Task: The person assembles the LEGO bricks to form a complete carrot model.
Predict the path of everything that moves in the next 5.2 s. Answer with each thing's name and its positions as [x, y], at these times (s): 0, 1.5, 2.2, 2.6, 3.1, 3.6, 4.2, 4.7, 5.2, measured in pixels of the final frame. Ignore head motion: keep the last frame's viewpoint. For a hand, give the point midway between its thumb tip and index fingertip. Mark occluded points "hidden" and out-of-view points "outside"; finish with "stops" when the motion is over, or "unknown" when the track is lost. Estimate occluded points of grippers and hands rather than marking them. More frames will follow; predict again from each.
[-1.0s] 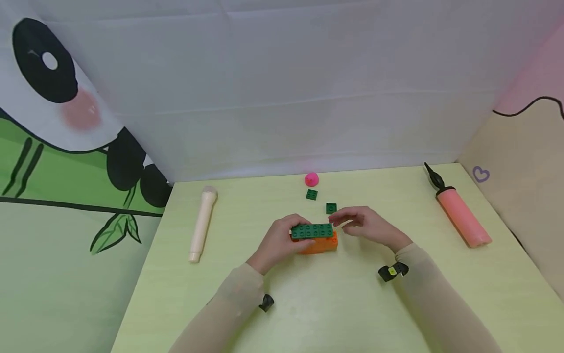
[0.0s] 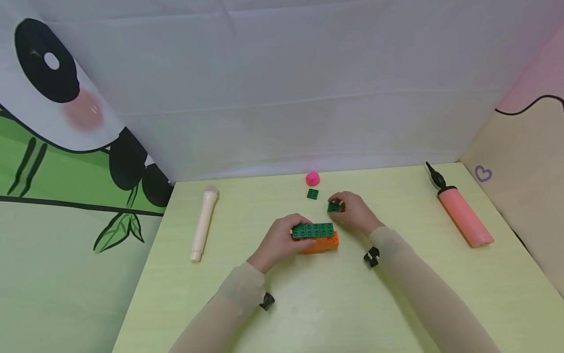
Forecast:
small green square LEGO brick: [334, 207] [334, 227] [336, 228] [336, 228] [336, 229] [335, 229] [339, 229] stops
left hand: [306, 234] [306, 235] [308, 235] [308, 235] [308, 235] [308, 235] [306, 215] [304, 198] [306, 205]
right hand: [321, 208] [324, 227] [323, 224] [321, 224] [321, 224] [320, 224] [322, 223] [315, 231] [315, 232]

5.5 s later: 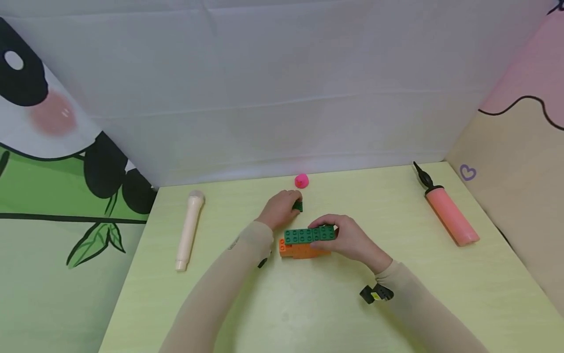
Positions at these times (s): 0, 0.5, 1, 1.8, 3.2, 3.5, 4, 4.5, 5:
small green square LEGO brick: [298, 205] [290, 209] [280, 216] [283, 236] stops
left hand: [293, 207] [287, 209] [277, 217] [280, 236] [283, 230] [282, 230] [278, 227] [267, 234] [277, 245]
right hand: [302, 237] [299, 238] [298, 238] [298, 238] [298, 237] [298, 238] [296, 237] [313, 241] [316, 245]

